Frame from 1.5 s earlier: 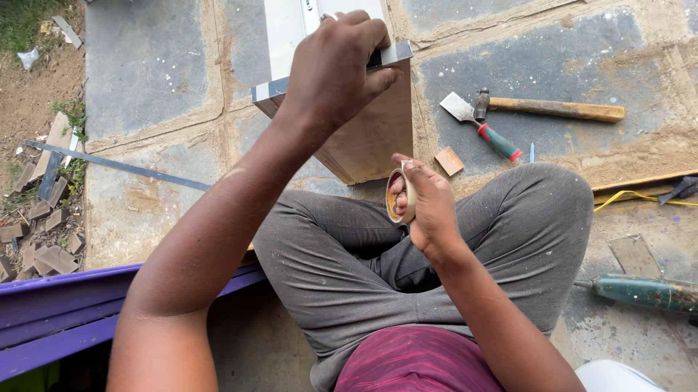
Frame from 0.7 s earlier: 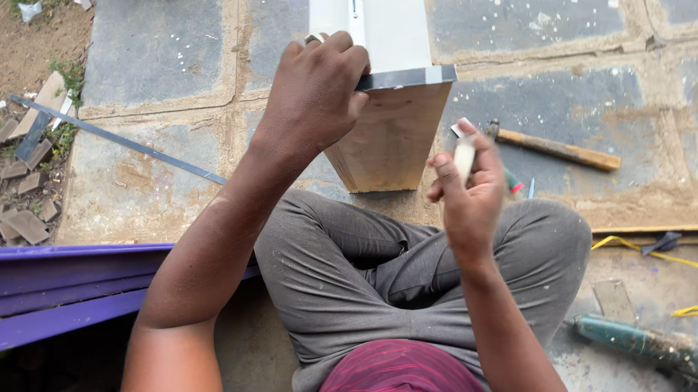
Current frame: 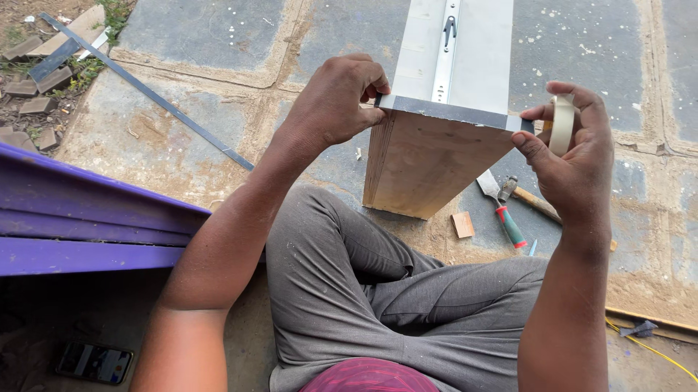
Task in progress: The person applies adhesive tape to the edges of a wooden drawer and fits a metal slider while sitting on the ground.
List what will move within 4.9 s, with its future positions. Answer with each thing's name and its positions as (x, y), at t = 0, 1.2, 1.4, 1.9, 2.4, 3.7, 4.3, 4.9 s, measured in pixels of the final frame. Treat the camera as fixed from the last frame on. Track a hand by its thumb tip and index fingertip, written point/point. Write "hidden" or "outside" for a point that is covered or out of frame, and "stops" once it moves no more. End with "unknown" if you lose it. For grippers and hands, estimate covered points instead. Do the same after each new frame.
wooden drawer with metal slider: (445, 114) (460, 113) (460, 113) (444, 108) (460, 105) (455, 114) (450, 108) (457, 103)
roll of masking tape: (562, 124) (454, 185) (432, 177) (434, 175) (433, 175) (408, 170) (406, 170) (379, 174)
left hand: (383, 112)/(380, 94) (460, 161)/(450, 159) (476, 106)/(468, 103) (463, 117)/(447, 89) (453, 139)/(451, 117) (439, 82)/(429, 79) (440, 106)/(428, 91) (416, 128)/(421, 108)
right hand: (512, 134)/(550, 96) (456, 190)/(495, 146) (456, 151)/(444, 148) (463, 139)/(438, 149) (459, 141)/(435, 152) (427, 139)/(405, 145) (426, 133)/(404, 143) (404, 152)/(404, 148)

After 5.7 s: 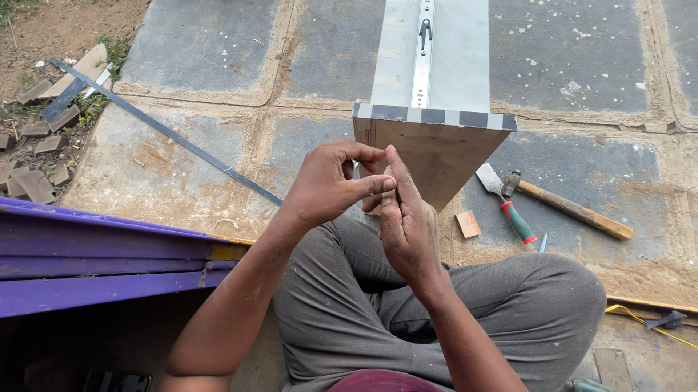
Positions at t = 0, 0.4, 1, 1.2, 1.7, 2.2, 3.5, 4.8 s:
wooden drawer with metal slider: (431, 109) (431, 109) (434, 116) (433, 120) (438, 124) (439, 125) (448, 90) (478, 110)
roll of masking tape: (384, 196) (367, 172) (370, 167) (387, 168) (380, 176) (353, 226) (531, 102) (677, 151)
left hand: (388, 179)/(380, 164) (380, 103)/(372, 106) (388, 107)/(390, 83) (401, 103)/(388, 97) (387, 130)/(386, 107) (385, 136)/(389, 106) (362, 131)/(351, 104) (350, 134)/(337, 118)
right hand: (393, 195)/(393, 148) (379, 151)/(371, 150) (383, 133)/(371, 146) (384, 134)/(371, 149) (387, 137)/(373, 142) (368, 189)/(366, 188) (477, 138)/(517, 89) (494, 156)/(529, 130)

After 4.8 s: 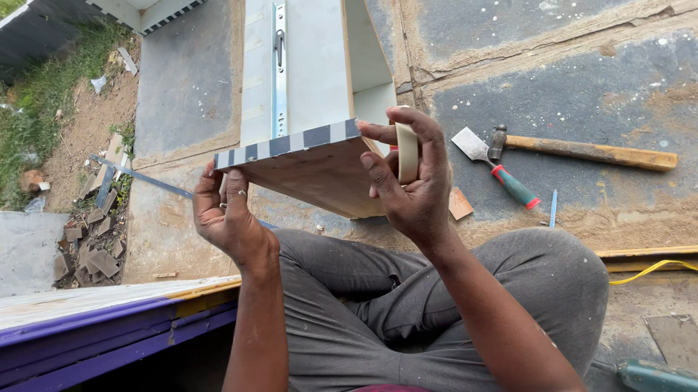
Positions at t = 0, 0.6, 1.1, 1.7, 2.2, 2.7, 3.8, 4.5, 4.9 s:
wooden drawer with metal slider: (311, 120) (269, 123) (25, 188) (283, 100) (300, 139) (300, 139) (317, 116) (247, 81) (256, 88)
roll of masking tape: (406, 150) (403, 137) (455, 131) (458, 171) (459, 195) (487, 195) stops
left hand: (235, 174)/(216, 163) (244, 172)/(230, 160) (262, 175)/(256, 165) (273, 201)/(288, 208) (250, 207)/(257, 199) (188, 219)/(195, 235) (245, 135)/(266, 147) (80, 121)/(125, 132) (155, 189)/(189, 182)
right hand: (368, 155)/(395, 113) (387, 146)/(412, 107) (463, 100)/(460, 82) (444, 138)/(451, 131) (439, 159)/(457, 143) (441, 146)/(443, 131) (413, 173)/(396, 193) (339, 69)/(349, 109) (296, 53)/(324, 91)

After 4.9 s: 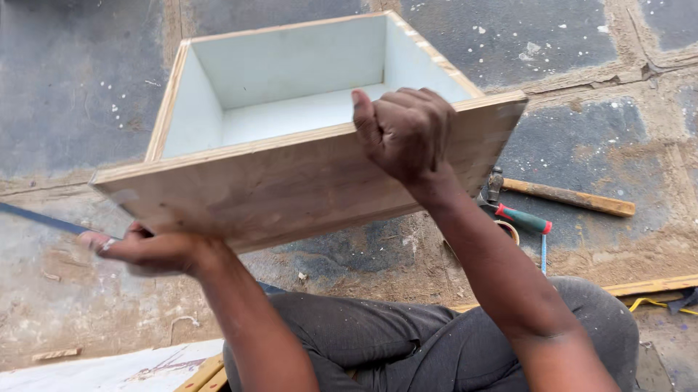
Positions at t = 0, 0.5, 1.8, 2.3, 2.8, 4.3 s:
wooden drawer with metal slider: (305, 136) (397, 111) (396, 142) (394, 149) (394, 148) (387, 155)
roll of masking tape: (506, 232) (506, 232) (506, 232) (506, 232) (523, 232) hidden
hammer with wooden handle: (558, 196) (558, 196) (558, 196) (558, 196) (581, 184) (641, 157)
chisel with green and red handle: (504, 211) (504, 211) (504, 211) (516, 216) (542, 189) (576, 158)
small wooden block: (459, 248) (459, 248) (451, 248) hidden hidden (396, 211)
left hand: (89, 256)/(142, 239) (220, 180)/(264, 182) (226, 185)/(273, 170) (230, 187)/(274, 182) (219, 179)/(257, 164) (228, 202)/(268, 188)
right hand: (358, 92)/(381, 141) (431, 85)/(448, 125) (441, 246)/(455, 222) (468, 251)/(459, 221) (519, 221)/(515, 185) (425, 261)/(443, 252)

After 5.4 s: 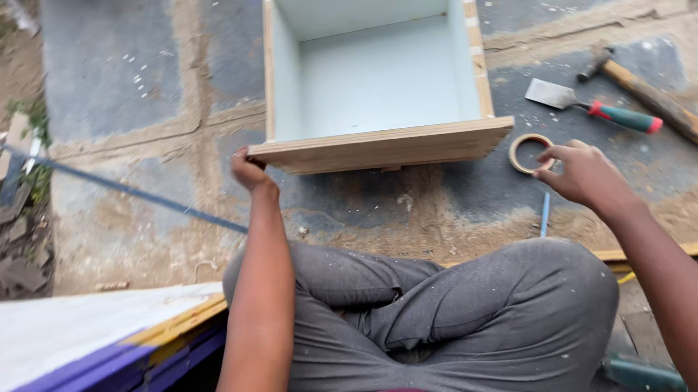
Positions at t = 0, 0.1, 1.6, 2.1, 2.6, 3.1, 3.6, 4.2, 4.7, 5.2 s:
wooden drawer with metal slider: (376, 93) (378, 94) (386, 111) (383, 109) (378, 116) (372, 119) (381, 120) (387, 124) stops
left hand: (235, 144)/(247, 134) (249, 147)/(255, 132) (300, 171)/(288, 154) (296, 172)/(273, 136) (270, 148)/(263, 137) (300, 164)/(263, 124) (290, 160)/(276, 143) (297, 169)/(288, 154) (303, 178)/(286, 159) (309, 180)/(275, 161)
right hand: (531, 173)/(538, 159) (526, 167)/(532, 147) (492, 218)/(498, 194) (493, 217)/(499, 193) (495, 218)/(501, 195) (495, 217)/(502, 195) (493, 219)/(502, 197) stops

